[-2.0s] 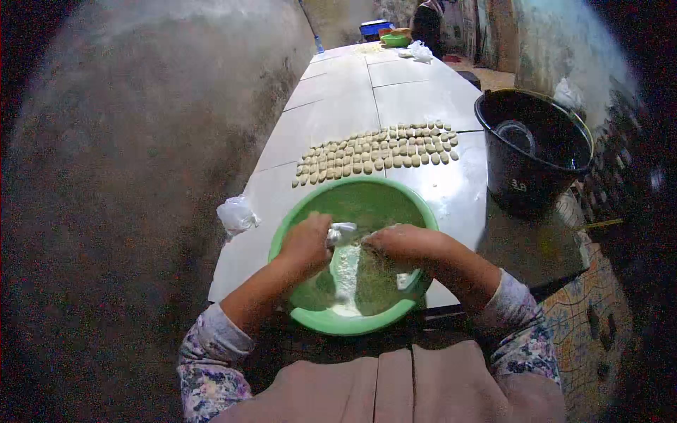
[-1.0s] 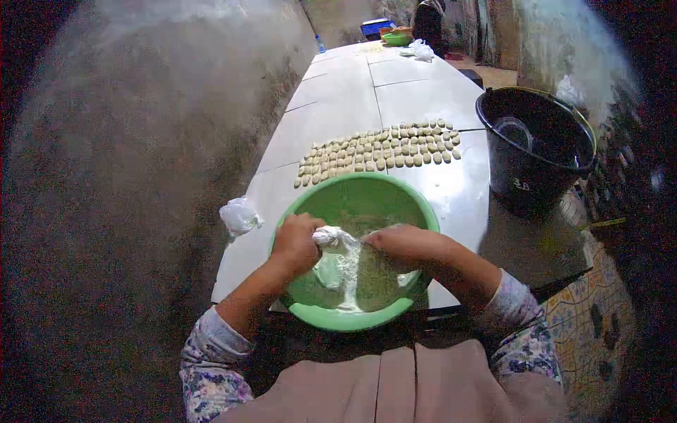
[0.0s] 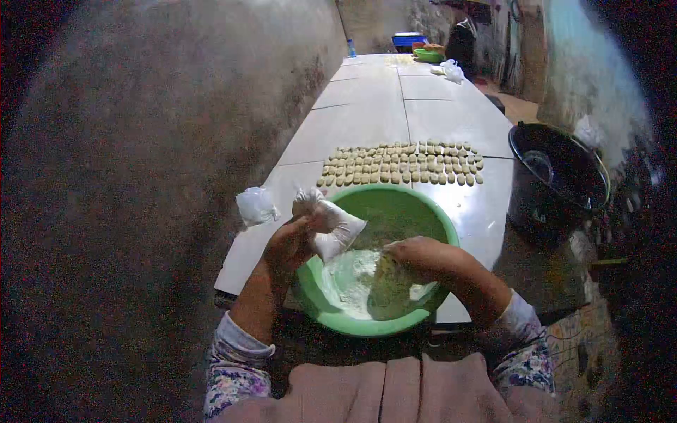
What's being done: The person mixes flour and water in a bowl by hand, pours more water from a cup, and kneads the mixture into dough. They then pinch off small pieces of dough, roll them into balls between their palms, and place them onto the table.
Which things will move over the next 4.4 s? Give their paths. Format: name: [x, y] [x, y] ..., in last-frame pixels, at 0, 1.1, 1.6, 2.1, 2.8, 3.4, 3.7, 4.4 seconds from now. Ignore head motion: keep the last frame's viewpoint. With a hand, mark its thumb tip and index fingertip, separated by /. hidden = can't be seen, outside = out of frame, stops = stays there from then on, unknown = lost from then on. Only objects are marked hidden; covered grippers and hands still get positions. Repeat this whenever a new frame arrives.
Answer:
green plastic mixing bowl: [377, 260] [377, 260] [377, 260] [377, 260] [380, 260] [384, 280] [381, 284] [378, 286]
small plastic bag of flour: [332, 227] [247, 229] [249, 228] [259, 225] stops
lump of pale dough: [391, 266] [387, 268] [384, 267] [387, 252] [346, 255] [357, 280] [325, 281] [349, 297]
left hand: [308, 209]/[321, 189] [230, 217]/[225, 206] [234, 211]/[232, 206] [244, 196]/[244, 191] [314, 216]/[335, 191] [320, 220]/[342, 199] [321, 221]/[344, 202] [318, 220]/[343, 206]
right hand: [402, 269]/[393, 260] [395, 269]/[388, 261] [394, 271]/[384, 262] [401, 264]/[384, 253] [353, 265]/[341, 254] [370, 293]/[355, 280] [343, 298]/[324, 289] [354, 307]/[346, 304]

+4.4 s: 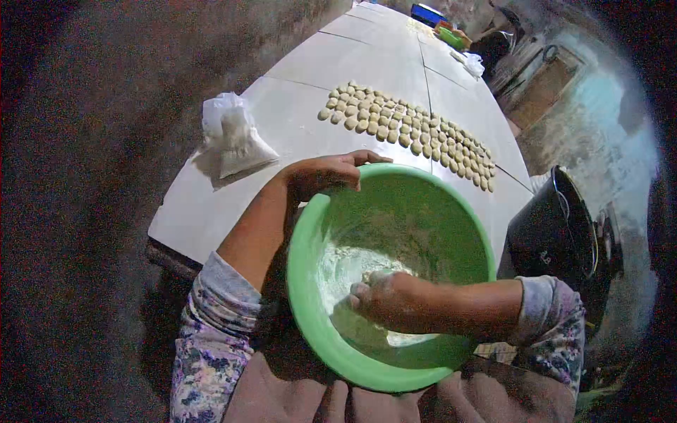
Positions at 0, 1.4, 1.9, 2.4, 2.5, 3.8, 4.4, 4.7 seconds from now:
green plastic mixing bowl: [391, 277] [391, 281] [383, 281] [382, 286] [380, 285] [379, 285] [381, 287] [379, 290]
lump of pale dough: [365, 291] hidden [413, 306] [380, 258] [378, 275] [328, 298] [430, 286] [397, 328]
left hand: [366, 182]/[390, 169] [358, 190]/[387, 177] [365, 188]/[388, 175] [363, 183]/[387, 179] [359, 184]/[389, 176] [368, 184]/[394, 183] [368, 180]/[387, 186] [373, 200]/[391, 187]
right hand: [373, 306]/[359, 299] [361, 303]/[337, 275] [421, 314]/[411, 300] [387, 274]/[373, 251] [409, 296]/[386, 270] [354, 314]/[327, 296] [443, 305]/[422, 283] [409, 350]/[394, 324]

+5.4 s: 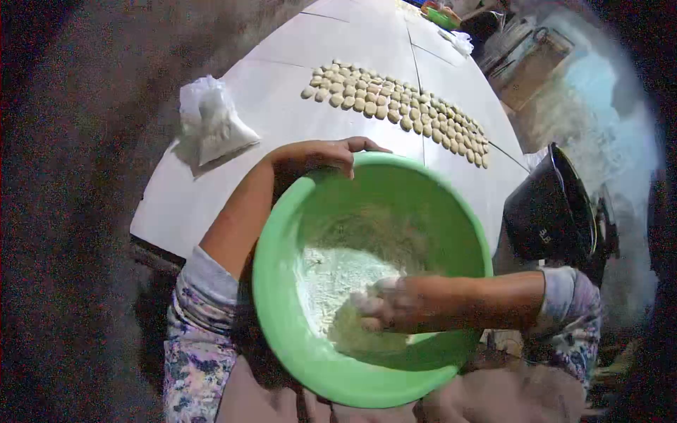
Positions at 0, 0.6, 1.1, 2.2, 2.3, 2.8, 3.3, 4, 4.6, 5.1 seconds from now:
green plastic mixing bowl: [372, 279] [362, 280] [372, 279] [368, 279] [370, 278] [365, 279] [370, 284] [359, 272] [358, 277] [356, 277]
lump of pale dough: [370, 312] [365, 294] [318, 300] [343, 305] [347, 283] [324, 327] [360, 256] [339, 252] [373, 263] [335, 247]
left hand: [362, 176]/[375, 173] [327, 170]/[340, 165] [338, 170]/[354, 160] [331, 171]/[344, 165] [332, 162]/[350, 155] [332, 167]/[345, 165] [329, 171]/[343, 163] [322, 159]/[337, 157] [332, 158]/[351, 156] [326, 157]/[344, 154]
right hand: [387, 323]/[365, 305] [383, 320]/[353, 285] [338, 310]/[313, 300] [360, 316]/[336, 298] [361, 293]/[341, 272] [343, 338]/[323, 325] [372, 270]/[364, 236] [352, 254]/[337, 238] [393, 258]/[390, 243] [356, 232]/[345, 216]

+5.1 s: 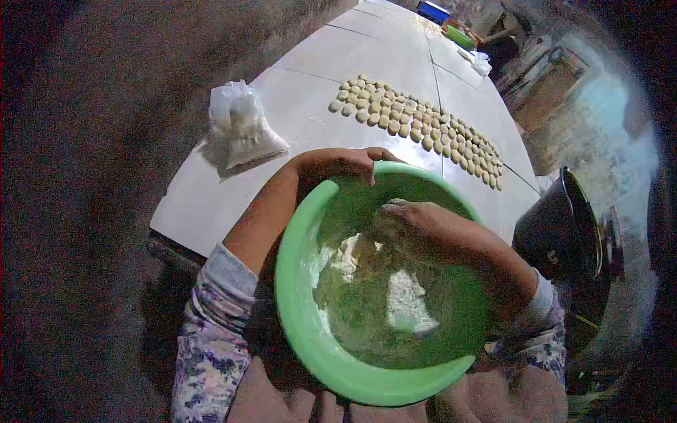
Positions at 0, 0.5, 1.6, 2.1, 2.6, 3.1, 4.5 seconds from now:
lump of pale dough: [360, 257] [412, 312] [398, 266] [366, 322] [334, 321] [352, 253] [419, 295]
left hand: [366, 171]/[381, 170] [364, 172]/[377, 173] [378, 174]/[396, 159] [395, 191]/[412, 178] [380, 182]/[393, 180] [403, 190]/[421, 184] [375, 189]/[388, 179]
right hand: [380, 243]/[371, 228] [427, 308]/[411, 289] [378, 236]/[378, 240] [381, 343]/[355, 321] [354, 334]/[326, 326] [359, 275]/[346, 240] [430, 308]/[406, 284]

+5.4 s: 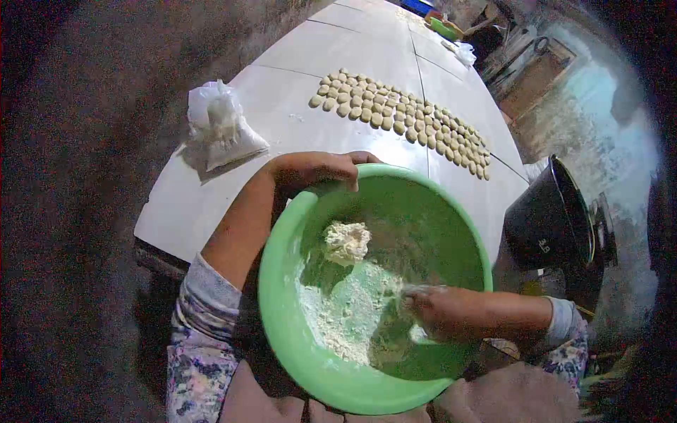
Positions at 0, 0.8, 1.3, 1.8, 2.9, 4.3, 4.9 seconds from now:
lump of pale dough: [346, 242] [346, 242] [346, 242] [346, 242] [379, 338] [357, 326] [398, 315]
right hand: [425, 319]/[416, 308] [414, 330]/[406, 321] [403, 355]/[378, 342] [347, 355]/[323, 343] [407, 347]/[387, 335] [366, 360]/[359, 355] [410, 327]/[401, 311]

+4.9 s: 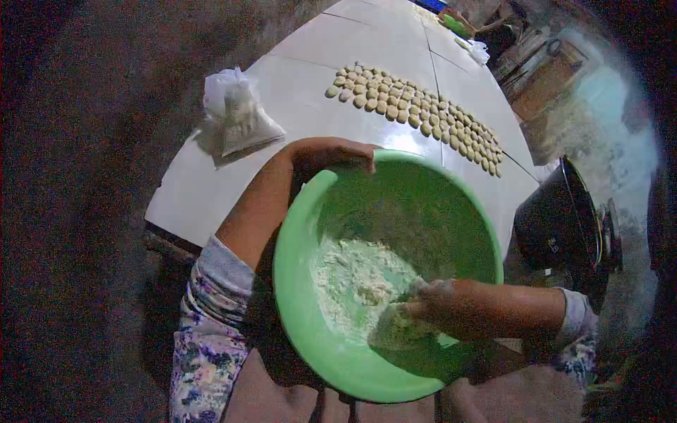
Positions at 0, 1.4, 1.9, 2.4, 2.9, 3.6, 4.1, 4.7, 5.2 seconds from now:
green plastic mixing bowl: [388, 276] [383, 272] [382, 276] [385, 275] [385, 277] [387, 285] [381, 279] [378, 286] [380, 277]
lump of pale dough: [410, 307] [343, 253] [349, 223] [341, 299] [327, 305] [385, 244] [365, 256] [341, 241] [367, 272]
right hand: [422, 319]/[413, 303] [352, 263]/[327, 248] [377, 255]/[348, 222] [367, 306]/[341, 280] [341, 323]/[326, 312] [398, 265]/[381, 230] [364, 241]/[359, 234] [355, 262]/[327, 234] [396, 286]/[390, 275]

